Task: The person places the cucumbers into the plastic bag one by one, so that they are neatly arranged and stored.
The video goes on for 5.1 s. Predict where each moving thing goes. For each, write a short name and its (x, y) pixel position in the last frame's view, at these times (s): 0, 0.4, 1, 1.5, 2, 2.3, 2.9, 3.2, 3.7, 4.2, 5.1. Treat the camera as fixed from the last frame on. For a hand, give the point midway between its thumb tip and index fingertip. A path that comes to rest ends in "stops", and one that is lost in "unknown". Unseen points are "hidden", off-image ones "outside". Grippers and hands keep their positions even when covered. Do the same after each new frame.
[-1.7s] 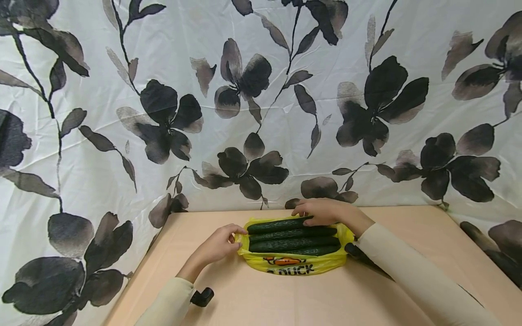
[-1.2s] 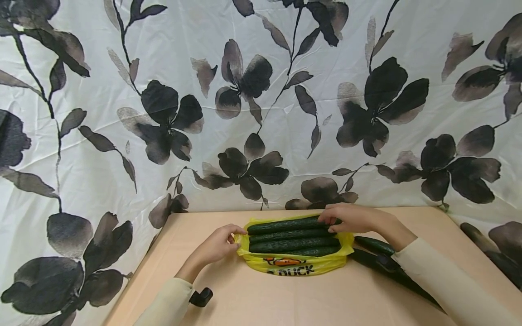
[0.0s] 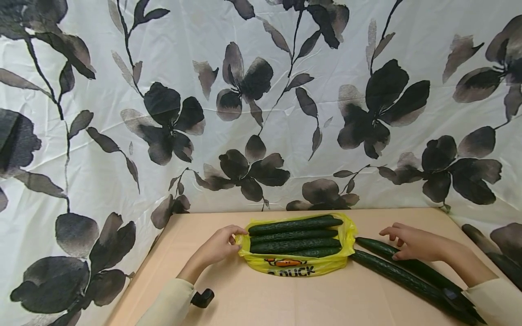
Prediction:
curved dark green cucumber: (422, 269) (422, 269) (418, 272) (417, 258) (416, 235) (414, 225) (396, 217) (377, 214) (349, 209) (327, 208) (295, 220)
right hand: (386, 249) (394, 257) (397, 258) (394, 246) (393, 232) (394, 224) (378, 215) (363, 213) (338, 212) (314, 212) (286, 222)

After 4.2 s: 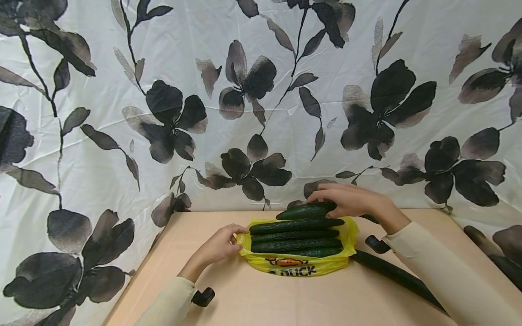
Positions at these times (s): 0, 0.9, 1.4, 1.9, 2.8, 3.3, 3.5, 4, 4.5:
curved dark green cucumber: (329, 210) (298, 221) (290, 225) (294, 233) stops
right hand: (316, 212) (288, 223) (280, 226) (284, 234) (302, 235) (328, 237) (338, 240) (364, 250) (383, 267)

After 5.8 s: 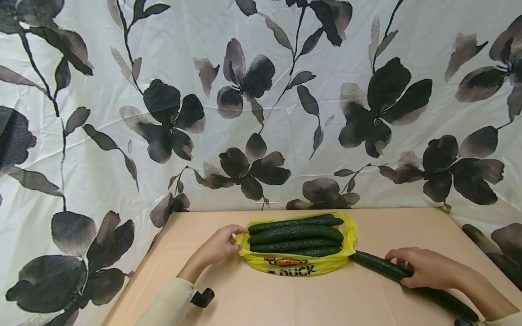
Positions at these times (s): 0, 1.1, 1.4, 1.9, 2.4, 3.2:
long straight dark green cucumber: (415, 283) (404, 242) (380, 233) (350, 226) (329, 226) hidden
right hand: (393, 275) (384, 238) (364, 231) (337, 226) (315, 227) unknown

